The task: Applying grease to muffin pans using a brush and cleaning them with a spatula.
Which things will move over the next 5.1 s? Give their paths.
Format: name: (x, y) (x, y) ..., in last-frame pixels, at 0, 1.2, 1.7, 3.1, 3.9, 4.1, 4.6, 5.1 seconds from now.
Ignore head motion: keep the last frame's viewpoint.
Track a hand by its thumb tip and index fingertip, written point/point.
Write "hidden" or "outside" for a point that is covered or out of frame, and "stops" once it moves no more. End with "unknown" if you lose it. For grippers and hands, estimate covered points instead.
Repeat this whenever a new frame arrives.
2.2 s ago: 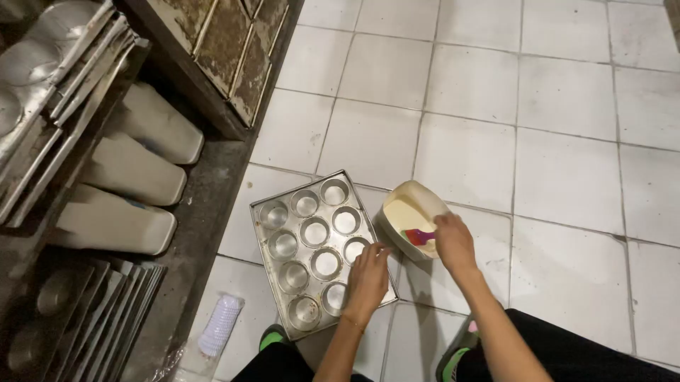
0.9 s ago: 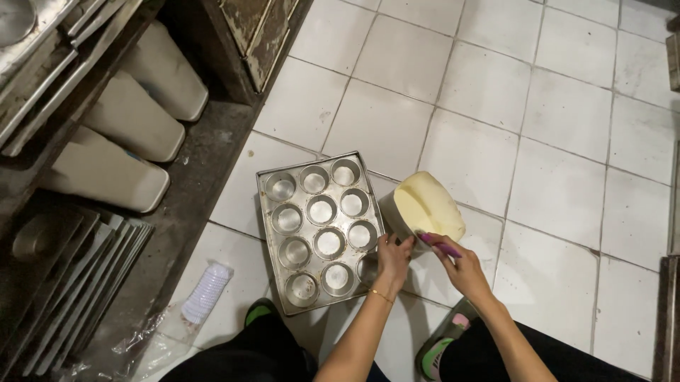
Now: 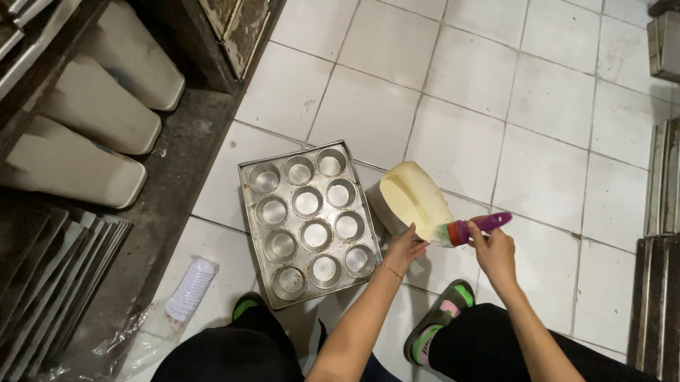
purple-handled pastry brush: (474, 227) (473, 208) (488, 206) (443, 222) (449, 220) (455, 221) (442, 217) (457, 201)
twelve-cup metal muffin pan: (311, 220) (311, 220) (311, 220) (311, 220) (311, 220) (311, 220) (301, 207) (282, 208)
left hand: (414, 223)/(423, 231) (412, 227)/(410, 237) (411, 227)/(390, 229) (390, 225)/(415, 236) (401, 246)/(411, 227) (336, 219)/(325, 203) (307, 274)/(311, 269) (292, 255)/(275, 271)
right hand: (472, 222)/(473, 224) (473, 202)/(470, 200) (484, 202)/(482, 199) (440, 224)/(438, 217) (446, 219)/(448, 224) (453, 217)/(453, 219) (439, 214)/(436, 211) (471, 195)/(460, 198)

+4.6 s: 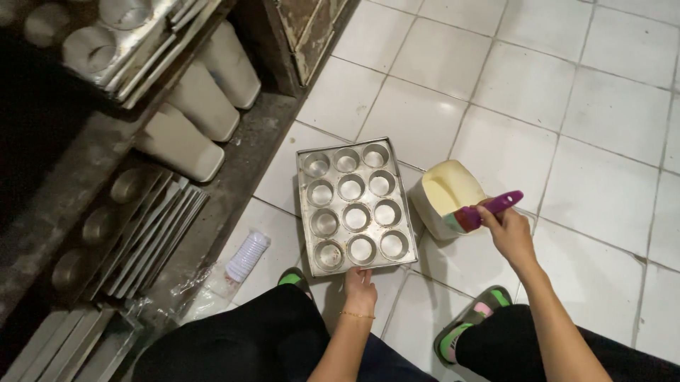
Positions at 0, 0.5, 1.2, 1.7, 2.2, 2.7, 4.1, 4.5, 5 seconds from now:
purple-handled pastry brush: (484, 211) (503, 200) (457, 197) (486, 169) (517, 176) (344, 267) (386, 233) (423, 206) (411, 219)
twelve-cup metal muffin pan: (355, 204) (339, 199) (289, 143) (285, 127) (308, 142) (332, 160) (351, 130) (382, 163) (376, 164)
left hand: (357, 267)/(361, 264) (345, 243)/(329, 258) (225, 177)/(254, 165) (198, 138)/(230, 133) (232, 144)/(274, 139) (273, 157)/(275, 141) (267, 158)/(277, 139) (304, 180)/(295, 162) (305, 178)/(300, 156)
right hand: (481, 207)/(480, 207) (518, 195)/(506, 198) (453, 196)/(454, 199) (476, 168)/(479, 166) (533, 177)/(526, 174) (333, 271)/(331, 258) (381, 244)/(370, 227) (410, 203)/(410, 192) (399, 228)/(392, 213)

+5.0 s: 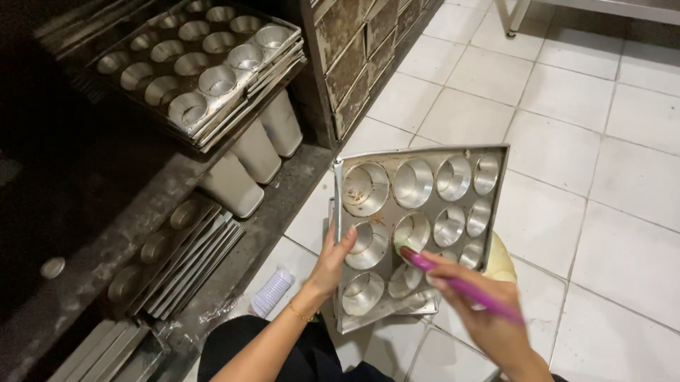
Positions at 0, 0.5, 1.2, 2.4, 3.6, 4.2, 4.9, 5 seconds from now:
purple-handled pastry brush: (448, 278) (419, 300) (446, 255) (486, 241) (528, 246) (467, 255) (452, 271) (440, 283)
twelve-cup metal muffin pan: (422, 228) (428, 238) (444, 268) (429, 261) (407, 235) (402, 227) (377, 210) (375, 211)
left hand: (350, 230)/(345, 209) (367, 241)/(356, 212) (380, 253)/(372, 227) (371, 246)/(360, 213) (323, 206)/(338, 206) (317, 199)/(333, 198) (292, 191)/(321, 186) (286, 189)/(317, 184)
right hand: (436, 286)/(429, 271) (409, 305)/(402, 295) (435, 254)/(435, 244) (458, 253)/(449, 241) (505, 245)/(499, 230) (448, 268)/(438, 249) (445, 274)/(440, 259) (440, 286)/(424, 262)

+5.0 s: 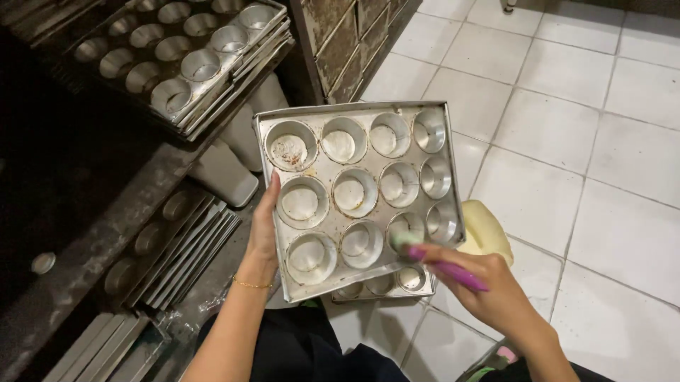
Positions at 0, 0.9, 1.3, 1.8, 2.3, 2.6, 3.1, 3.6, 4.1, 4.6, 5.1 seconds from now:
purple-handled pastry brush: (436, 261) (496, 243) (493, 253) (511, 236) (573, 230) (555, 214) (547, 245) outside outside outside (567, 203)
twelve-cup metal muffin pan: (367, 193) (369, 196) (373, 202) (384, 211) (392, 228) (404, 237) (404, 247) (494, 209) (572, 275) (557, 280) (567, 287)
left hand: (274, 176)/(306, 169) (271, 173)/(303, 169) (274, 175)/(306, 172) (279, 182)/(310, 181) (297, 194)/(324, 203) (306, 196)/(333, 203) (318, 203)/(341, 214) (422, 190)/(448, 195) (524, 248)/(521, 261) (512, 263)/(498, 270) (402, 278)/(402, 280)
right hand: (435, 264)/(418, 241) (493, 249)/(485, 232) (492, 256)/(478, 239) (508, 234)/(500, 220) (544, 238)/(532, 227) (540, 218)/(538, 203) (527, 247)/(519, 241) outside outside outside (565, 199)/(557, 195)

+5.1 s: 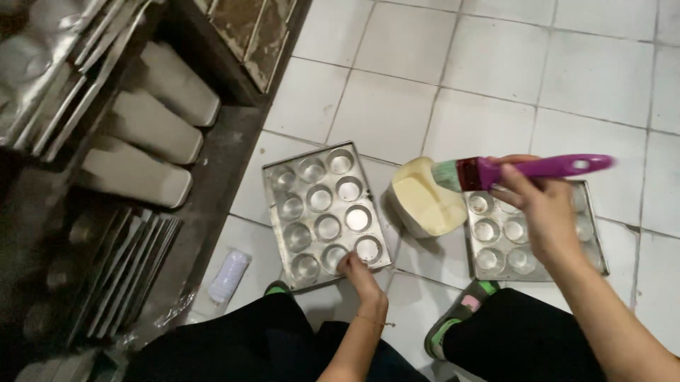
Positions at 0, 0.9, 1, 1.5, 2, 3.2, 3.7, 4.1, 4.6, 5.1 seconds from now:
purple-handled pastry brush: (512, 171) (428, 195) (435, 190) (434, 202) (458, 204) (308, 336) (333, 290) (318, 289) (365, 256) (342, 279)
twelve-cup metal muffin pan: (324, 213) (320, 217) (313, 216) (304, 218) (284, 230) (295, 239) (306, 233) (309, 244) (324, 291) (321, 318)
left hand: (353, 256)/(355, 256) (335, 278)/(335, 280) (332, 278)/(328, 281) (329, 269)/(324, 272) (291, 268)/(302, 252) (222, 222)/(246, 203) (231, 229)/(252, 205) (236, 242)/(268, 224) (265, 262)/(276, 230) (272, 277)/(277, 231)
right hand: (509, 167)/(501, 161) (423, 193)/(420, 191) (436, 183)/(432, 182) (430, 207)/(433, 203) (450, 204)/(456, 205) (296, 345)/(278, 330) (321, 301)/(314, 289) (300, 307)/(288, 292) (343, 266)/(338, 257) (327, 278)/(315, 261)

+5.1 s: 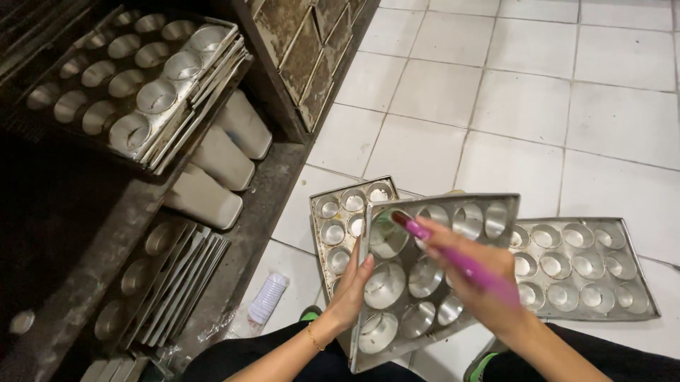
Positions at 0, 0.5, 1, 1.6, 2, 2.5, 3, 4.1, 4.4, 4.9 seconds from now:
purple-handled pastry brush: (446, 250) (494, 220) (466, 221) (427, 288) (425, 288) (416, 317) (434, 297) (504, 253) (521, 245) (494, 244)
twelve-cup metal muffin pan: (436, 274) (429, 262) (416, 279) (410, 253) (405, 247) (391, 226) (387, 218) (356, 203) (350, 201) (357, 210)
left hand: (370, 258)/(364, 228) (341, 234)/(367, 231) (341, 246)/(356, 253) (330, 216)/(353, 223) (332, 213)/(346, 213) (311, 193)/(338, 197) (304, 188)/(327, 193) (259, 179)/(286, 174) (246, 178)/(278, 174) (258, 185)/(285, 181)
right hand: (432, 250)/(422, 235) (483, 222)/(476, 217) (454, 229)/(446, 216) (427, 294)/(415, 279) (422, 296)/(415, 287) (426, 328)/(402, 308) (425, 309)/(407, 300) (492, 264)/(485, 252) (507, 253)/(497, 243) (479, 249)/(466, 241)

